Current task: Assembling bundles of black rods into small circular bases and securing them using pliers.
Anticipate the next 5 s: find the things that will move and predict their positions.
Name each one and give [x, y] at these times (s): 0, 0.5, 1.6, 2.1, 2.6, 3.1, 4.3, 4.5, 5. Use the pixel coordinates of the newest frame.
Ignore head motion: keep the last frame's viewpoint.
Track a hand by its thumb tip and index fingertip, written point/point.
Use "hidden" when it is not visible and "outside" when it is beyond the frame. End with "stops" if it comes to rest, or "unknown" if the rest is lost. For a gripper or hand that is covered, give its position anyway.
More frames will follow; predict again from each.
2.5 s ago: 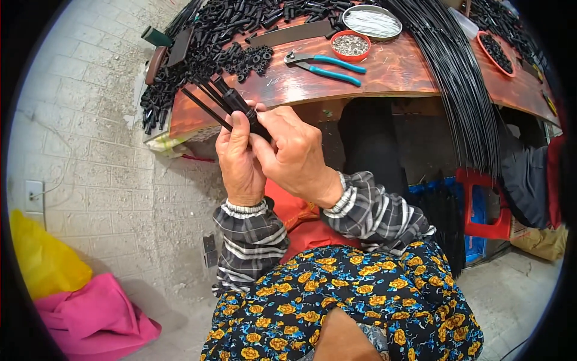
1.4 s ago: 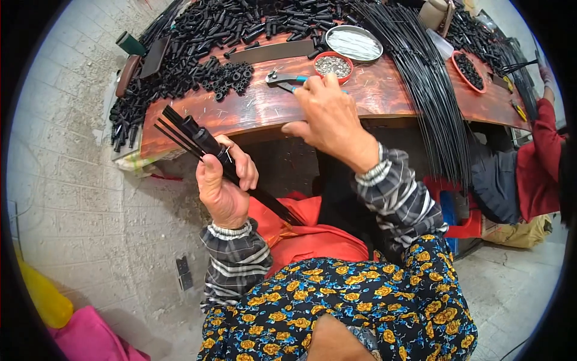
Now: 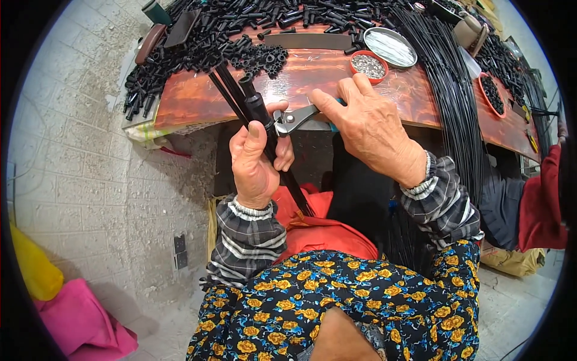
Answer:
bundle of black rods with hub: [269, 143] [272, 141] [269, 137] [273, 133] [272, 134] [274, 135] [292, 149] [292, 151] [298, 152]
blue-handled pliers: [314, 112] [314, 129] [311, 112] [316, 109] [315, 114] [311, 122] [355, 159] [367, 151] [362, 168]
left hand: [247, 121]/[284, 105] [250, 121]/[289, 107] [245, 113]/[280, 100] [251, 108]/[284, 97] [251, 109]/[285, 100] [253, 110]/[284, 99] [323, 158]/[319, 129] [322, 162]/[315, 116] [325, 162]/[316, 118]
right hand: [346, 116]/[316, 91] [314, 138]/[312, 122] [333, 125]/[319, 93] [340, 122]/[323, 86] [332, 126]/[325, 102] [314, 121]/[318, 110] [376, 188]/[362, 161] [379, 177]/[370, 150] [377, 215]/[370, 200]

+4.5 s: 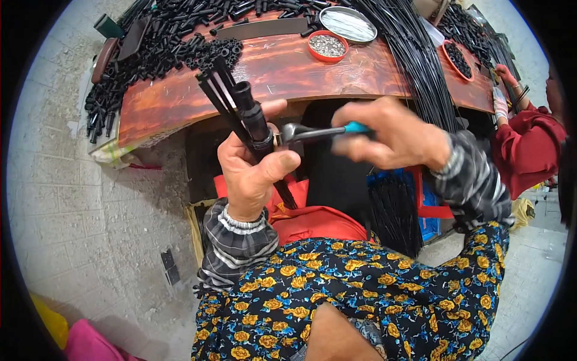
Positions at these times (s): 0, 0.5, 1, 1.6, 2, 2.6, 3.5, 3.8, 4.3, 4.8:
bundle of black rods with hub: [258, 144] [264, 144] [254, 145] [243, 135] [243, 131] [236, 134] [240, 124] [242, 121] [252, 128] [254, 129]
blue-handled pliers: [335, 132] [333, 149] [320, 144] [297, 118] [296, 116] [282, 128] [306, 25] [329, 14] [359, 53] [335, 66]
left hand: [290, 150]/[277, 104] [294, 150]/[278, 106] [196, 117]/[286, 116] [192, 109]/[264, 97] [193, 107]/[263, 95] [191, 112]/[245, 93] [198, 105]/[254, 96] [200, 104]/[257, 96] [206, 105]/[266, 96] [208, 104]/[266, 91]
right hand: [353, 156]/[338, 130] [358, 194]/[347, 180] [354, 179]/[341, 171] [322, 123]/[314, 92] [318, 119]/[313, 91] [292, 143]/[301, 131] [324, 40]/[323, 38] [323, 43]/[324, 37] [317, 93]/[314, 69] [275, 106]/[279, 84]

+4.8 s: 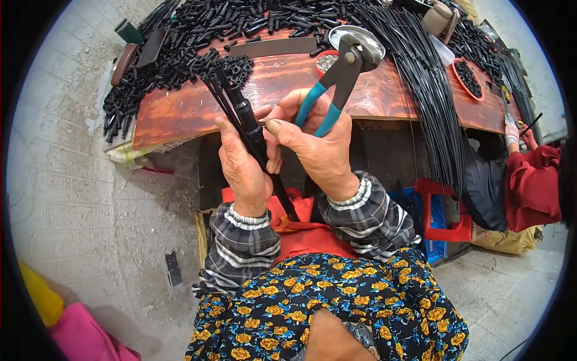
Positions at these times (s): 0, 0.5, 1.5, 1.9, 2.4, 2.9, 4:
bundle of black rods with hub: [256, 146] [257, 147] [259, 146] [255, 152] [244, 154] [234, 156] [236, 163]
blue-handled pliers: [334, 88] [330, 89] [329, 99] [307, 77] [291, 103] [292, 132] [291, 138]
left hand: [214, 121]/[270, 110] [215, 122]/[269, 112] [215, 122]/[273, 113] [210, 122]/[275, 109] [193, 128]/[266, 112] [191, 128]/[261, 120] [187, 138]/[263, 127]
right hand: [274, 126]/[280, 105] [271, 125]/[278, 106] [277, 129]/[279, 117] [269, 140]/[273, 126] [287, 140]/[292, 134] [324, 140]/[314, 122] [318, 136]/[310, 112]

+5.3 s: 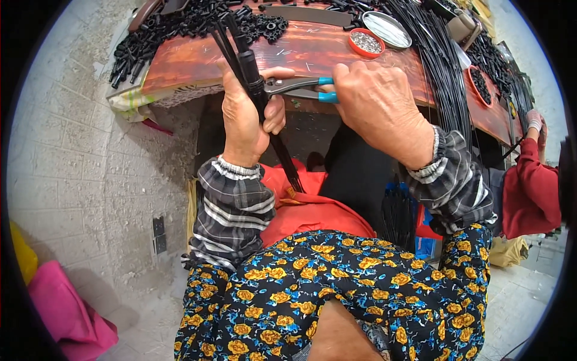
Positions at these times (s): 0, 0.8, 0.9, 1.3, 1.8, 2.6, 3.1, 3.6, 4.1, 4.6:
bundle of black rods with hub: [261, 104] [246, 119] [219, 125] [126, 135] [408, 146] [301, 89] [313, 65] [312, 60] [311, 67] [311, 67]
blue-handled pliers: [314, 88] [340, 55] stops
left hand: [216, 65]/[291, 75] [260, 102]/[261, 102] [196, 85]/[203, 84] [53, 120]/[61, 95] [265, 131]/[296, 140] [301, 26]/[302, 14] outside outside [298, 5]/[304, 1] outside
right hand: [342, 93]/[353, 87] [297, 104]/[303, 101] [284, 159]/[288, 157] [277, 198]/[279, 194] [300, 145]/[296, 129] [319, 32]/[313, 34] [304, 14]/[307, 14] [303, 16]/[308, 7] [302, 26]/[306, 26] [295, 19]/[306, 29]

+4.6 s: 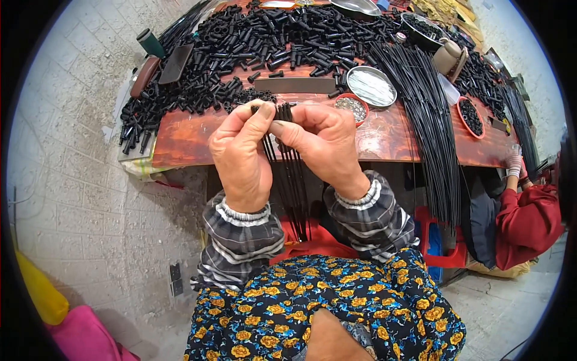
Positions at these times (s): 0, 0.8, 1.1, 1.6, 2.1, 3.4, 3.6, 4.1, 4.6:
bundle of black rods with hub: [290, 173] [296, 168] [292, 167] [294, 156] [300, 154] [292, 183] [295, 180] [293, 175] [290, 175]
small black circular base: hidden hidden hidden hidden [235, 126] [258, 85] [265, 87] [260, 90] [259, 88]
left hand: [261, 109]/[264, 102] [263, 104]/[266, 100] [271, 97]/[272, 92] [240, 132]/[237, 124] [240, 123]/[234, 120] [242, 75]/[263, 69] [251, 77]/[272, 71] [246, 79]/[257, 77] [247, 76]/[249, 72]
right hand: [274, 124]/[285, 131] [283, 121]/[289, 121] [281, 115]/[281, 114] [304, 100]/[293, 96] [311, 104]/[300, 99] [271, 132]/[268, 131] [273, 131]/[272, 130] [272, 122]/[266, 113] [268, 122]/[265, 119]

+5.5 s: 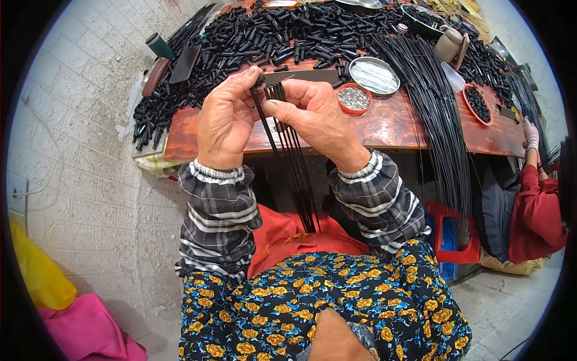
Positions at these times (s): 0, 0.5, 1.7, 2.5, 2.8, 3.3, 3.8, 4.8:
bundle of black rods with hub: [292, 159] [289, 158] [292, 158] [296, 161] [297, 162] [292, 169] [284, 206] [310, 164]
small black circular base: [259, 80] [260, 82] [265, 83] [268, 85] [270, 88] [264, 98] [251, 139] [301, 80]
left hand: [247, 69]/[253, 66] [247, 68]/[255, 71] [254, 69]/[257, 70] [269, 88]/[272, 76] [266, 92]/[272, 76] [256, 104]/[269, 83] [236, 158]/[269, 121] [267, 94]/[262, 75]
right hand: [268, 106]/[263, 104] [266, 108]/[265, 107] [267, 103]/[286, 112] [271, 101]/[279, 108] [271, 111]/[282, 116] [276, 110]/[279, 125] [262, 152]/[280, 166] [302, 100]/[302, 109]

